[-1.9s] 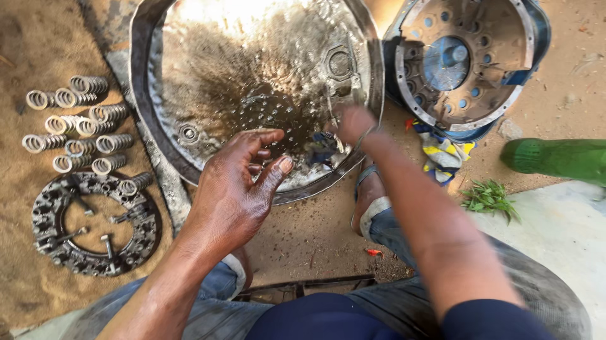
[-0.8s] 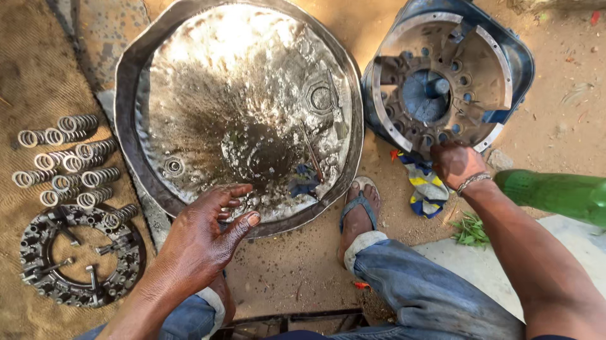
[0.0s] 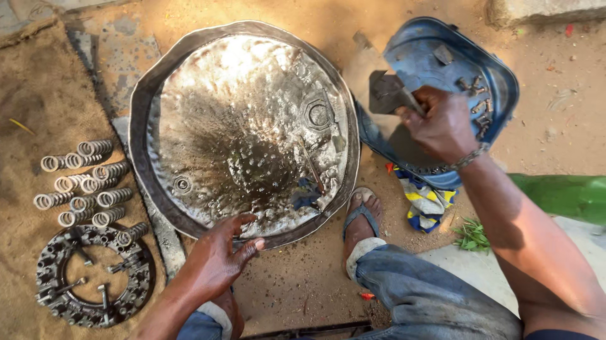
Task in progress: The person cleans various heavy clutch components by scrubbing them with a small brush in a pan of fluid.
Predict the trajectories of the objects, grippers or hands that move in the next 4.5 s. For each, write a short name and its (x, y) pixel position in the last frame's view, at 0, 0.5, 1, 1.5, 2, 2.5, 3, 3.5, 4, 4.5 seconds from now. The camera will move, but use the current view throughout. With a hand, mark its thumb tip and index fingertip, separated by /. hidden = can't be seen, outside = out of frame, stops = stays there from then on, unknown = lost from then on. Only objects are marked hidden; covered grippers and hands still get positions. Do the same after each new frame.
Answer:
round metal clutch cover with holes: (390, 102) (386, 111) (381, 117) (358, 118) (347, 123) (344, 130) (328, 130) (293, 137) (242, 142) (210, 135)
thin metal rod tool: (311, 165) (311, 165) (311, 165) (311, 165) (311, 165) (311, 165) hidden hidden hidden (317, 121)
left hand: (265, 239)/(250, 218) (270, 241)/(255, 219) (272, 239)/(257, 217) (236, 247)/(180, 217) (235, 251)/(185, 212) (241, 246)/(191, 211) (237, 247)/(194, 215) (230, 244)/(210, 231) (230, 253)/(182, 209) (233, 250)/(195, 211)
right hand: (404, 110)/(411, 102) (322, 137)/(334, 128) (314, 147)/(323, 113) (307, 144)/(328, 112) (316, 155)/(334, 125) (309, 167)/(317, 138) (406, 130)/(455, 125) (372, 125)/(393, 128) (314, 141)/(334, 144) (300, 150)/(306, 142)

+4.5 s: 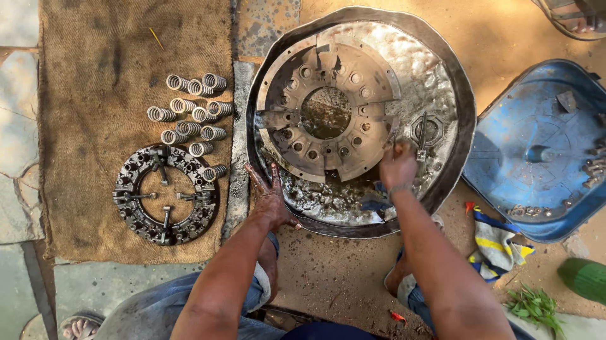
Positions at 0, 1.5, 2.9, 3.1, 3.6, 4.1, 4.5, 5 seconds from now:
round metal clutch cover with holes: (328, 110) (328, 110) (351, 162) (351, 155) stops
small dark blue scrubbing rag: (376, 198) (374, 178) (374, 172) (352, 161) (359, 163) (309, 153) (309, 146) (326, 135)
left hand: (296, 223)/(272, 173) (289, 213)/(253, 163) (300, 160)/(258, 140) (300, 160)/(260, 140) (294, 159)/(263, 140) (291, 161)/(271, 141) (289, 161)/(286, 144) (290, 163)/(287, 147)
right hand: (391, 154)/(397, 148) (379, 184)/(392, 173) (361, 182)/(377, 165) (343, 188)/(342, 172) (348, 177)/(346, 171) (308, 161)/(309, 152) (305, 147)/(305, 143) (320, 141)/(315, 139)

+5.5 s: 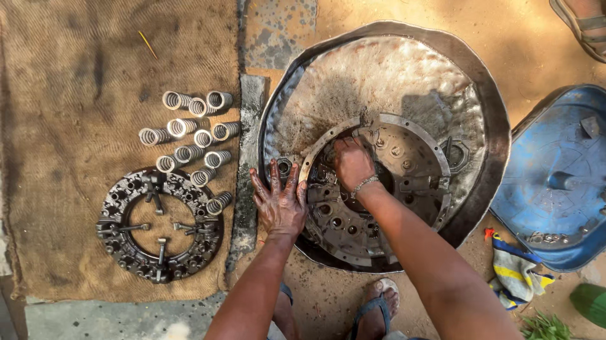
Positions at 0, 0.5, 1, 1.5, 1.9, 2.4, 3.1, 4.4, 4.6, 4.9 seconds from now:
small dark blue scrubbing rag: (345, 144) (352, 141) (356, 138) (346, 159) (341, 152) (369, 166) (355, 171) (324, 183) stops
right hand: (341, 154)/(339, 150) (355, 161)/(345, 148) (351, 139)/(350, 141) (336, 173)/(336, 166) (332, 163)/(339, 151) (360, 180)/(374, 167) (352, 172)/(350, 177) (317, 210)/(317, 205) (323, 209)/(323, 202) (314, 215)/(309, 199)

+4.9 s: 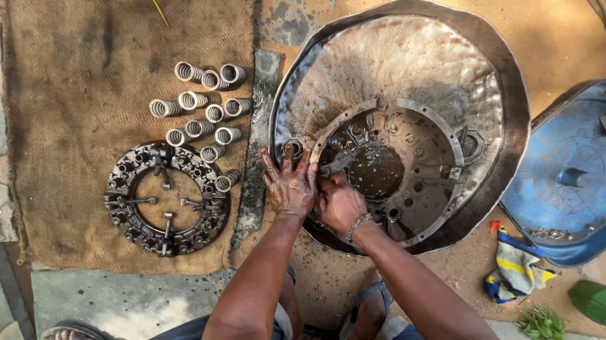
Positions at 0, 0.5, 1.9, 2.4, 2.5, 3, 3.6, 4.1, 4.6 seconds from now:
small dark blue scrubbing rag: (337, 164) (328, 185) (328, 197) (327, 191) (335, 199) (339, 205) (370, 186) (362, 173) (358, 161)
right hand: (325, 199)/(321, 183) (342, 214)/(326, 184) (334, 202)/(330, 197) (327, 197)/(327, 183) (339, 214)/(338, 207) (344, 198)/(345, 189) (373, 195)/(381, 206) (375, 190)/(368, 178) (351, 183)/(357, 175)

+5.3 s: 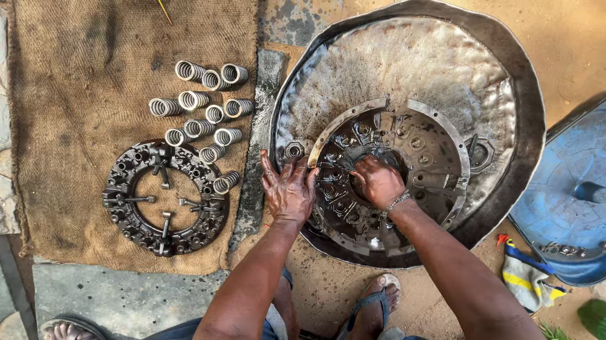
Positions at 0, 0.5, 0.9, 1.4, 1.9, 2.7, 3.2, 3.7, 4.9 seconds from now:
round metal clutch cover with holes: (386, 176) (382, 159) (389, 156) stops
small dark blue scrubbing rag: (360, 157) (362, 155) (348, 146) (384, 152) (436, 116) (411, 98) (409, 105) (388, 95) (388, 116)
right hand: (357, 174)/(356, 164) (359, 171)/(364, 163) (350, 151)/(349, 143) (393, 165)/(397, 166) (448, 140)/(454, 144) (411, 110)/(410, 88) (406, 115)/(408, 116) (389, 115)/(387, 93) (402, 132)/(398, 122)

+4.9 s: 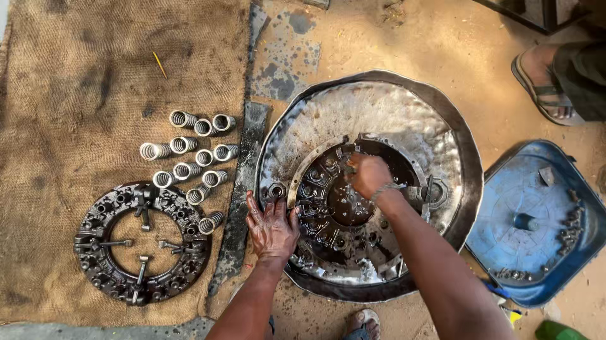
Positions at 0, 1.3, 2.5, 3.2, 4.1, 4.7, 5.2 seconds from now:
small dark blue scrubbing rag: (350, 165) (316, 188) (343, 189) (363, 176) (386, 157) (386, 173) (350, 203)
left hand: (296, 208)/(281, 196) (293, 208)/(280, 196) (297, 206)/(284, 197) (294, 204)/(280, 192) (289, 208)/(275, 194) (288, 206)/(274, 194) (287, 207)/(268, 199)
right hand: (362, 179)/(358, 170) (318, 192)/(316, 191) (347, 193)/(349, 193) (373, 179)/(366, 177) (391, 169)/(383, 157) (387, 184)/(386, 179) (339, 213)/(336, 209)

